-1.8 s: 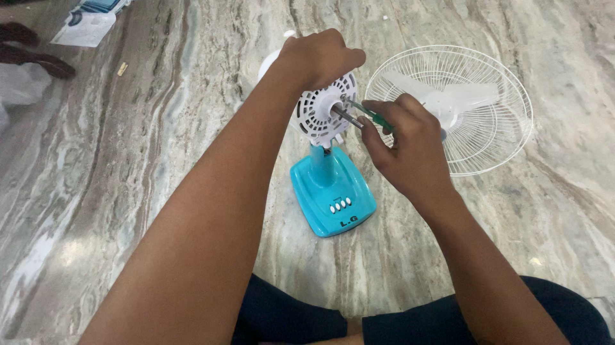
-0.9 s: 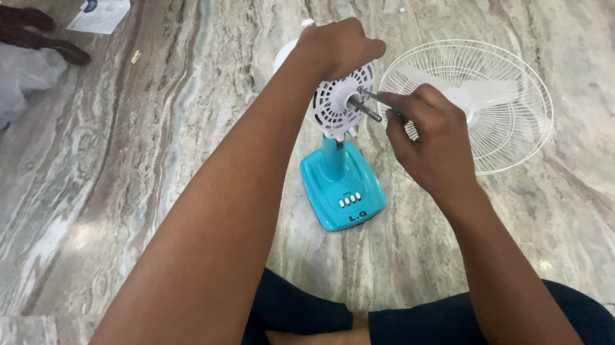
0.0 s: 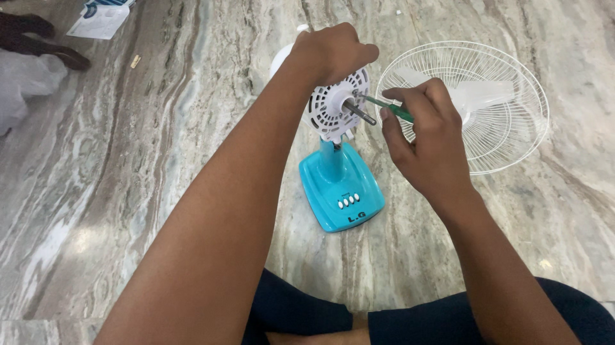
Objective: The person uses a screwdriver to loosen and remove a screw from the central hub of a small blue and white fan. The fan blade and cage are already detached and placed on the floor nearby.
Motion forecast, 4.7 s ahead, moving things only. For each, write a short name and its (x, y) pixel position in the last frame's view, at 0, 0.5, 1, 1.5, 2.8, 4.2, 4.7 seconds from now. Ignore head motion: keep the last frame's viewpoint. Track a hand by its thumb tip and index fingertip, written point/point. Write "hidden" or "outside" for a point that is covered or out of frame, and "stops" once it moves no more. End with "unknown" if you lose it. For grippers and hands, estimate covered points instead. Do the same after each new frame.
right hand: (384, 113)/(386, 95) (389, 114)/(386, 95) (391, 107)/(385, 97) (387, 112)/(390, 96) (382, 120)/(383, 105) (382, 119)/(384, 110) (383, 120)/(381, 104)

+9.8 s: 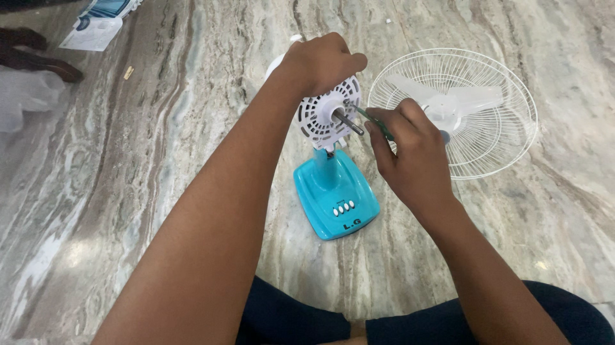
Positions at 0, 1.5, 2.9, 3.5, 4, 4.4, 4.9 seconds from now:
left hand: (357, 63)/(338, 68) (358, 62)/(338, 68) (354, 63)/(333, 75) (355, 57)/(348, 73) (311, 78)/(318, 60) stops
right hand: (369, 128)/(370, 114) (370, 127)/(369, 115) (373, 131)/(361, 112) (367, 126)/(369, 117) (367, 130)/(367, 110) (360, 132)/(360, 112) (366, 133)/(354, 111)

